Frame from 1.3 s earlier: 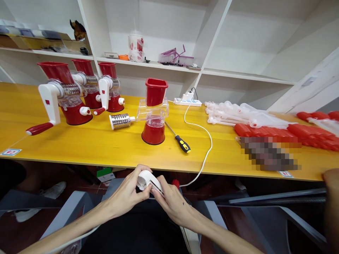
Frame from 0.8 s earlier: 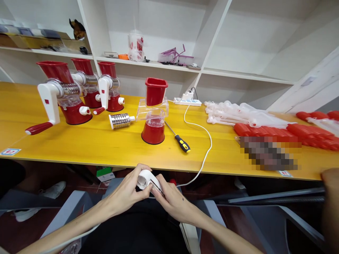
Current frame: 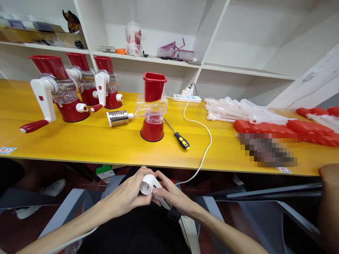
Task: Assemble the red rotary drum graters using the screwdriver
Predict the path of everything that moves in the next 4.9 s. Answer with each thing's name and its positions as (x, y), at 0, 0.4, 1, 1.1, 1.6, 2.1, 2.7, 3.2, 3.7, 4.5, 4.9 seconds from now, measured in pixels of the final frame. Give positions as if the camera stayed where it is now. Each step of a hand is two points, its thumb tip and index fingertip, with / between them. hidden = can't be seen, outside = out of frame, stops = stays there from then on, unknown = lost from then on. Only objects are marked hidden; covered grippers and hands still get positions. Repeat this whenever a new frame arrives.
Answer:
white crank handle with red grip: (156, 188) (155, 187) (149, 175) (150, 173) (152, 191) (153, 190) (154, 189) (145, 185) (146, 180) (152, 192) (149, 192)
left hand: (146, 192)/(153, 178) (149, 188)/(151, 174) (145, 171)/(141, 162) (144, 172)/(141, 163) (151, 197)/(146, 193) (152, 194)/(145, 194) (152, 193)/(145, 193) (144, 185)/(141, 173) (146, 186)/(143, 170) (152, 185)/(154, 171) (153, 185)/(154, 175)
right hand: (151, 190)/(152, 184) (150, 197)/(150, 186) (159, 184)/(156, 190) (158, 183)/(161, 188) (153, 200)/(160, 199) (155, 196)/(164, 198) (155, 195)/(164, 197) (151, 200)/(155, 193) (147, 201)/(149, 195) (153, 196)/(144, 193) (149, 196)/(143, 203)

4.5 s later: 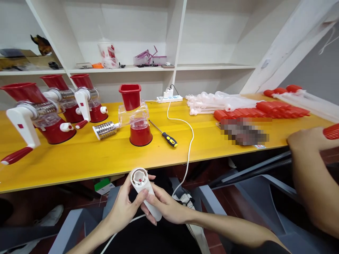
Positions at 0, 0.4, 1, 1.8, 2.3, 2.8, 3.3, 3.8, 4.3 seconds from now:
white crank handle with red grip: (147, 193) (144, 194) (136, 184) (157, 169) (164, 115) (160, 119) (165, 121) stops
steel grating drum: (105, 130) (105, 130) (105, 130) (105, 130) (105, 130) (95, 125) (115, 121) (123, 123) (118, 127)
red and clear grater body without crank: (136, 116) (136, 116) (136, 116) (136, 116) (136, 116) (136, 116) (135, 118) (132, 122) (128, 126)
left hand: (146, 187)/(146, 174) (146, 187)/(146, 177) (137, 179)/(139, 171) (131, 178)/(130, 165) (105, 137)/(97, 125) (93, 129)/(88, 123) (107, 120)/(111, 120) (114, 121)/(116, 131) (105, 124)/(111, 132)
right hand: (146, 196)/(140, 196) (143, 197)/(140, 206) (143, 208)/(147, 202) (158, 183)/(159, 186) (165, 122)/(169, 121) (158, 120)/(160, 117) (139, 112)/(142, 106) (140, 125)/(142, 113) (138, 129)/(136, 115)

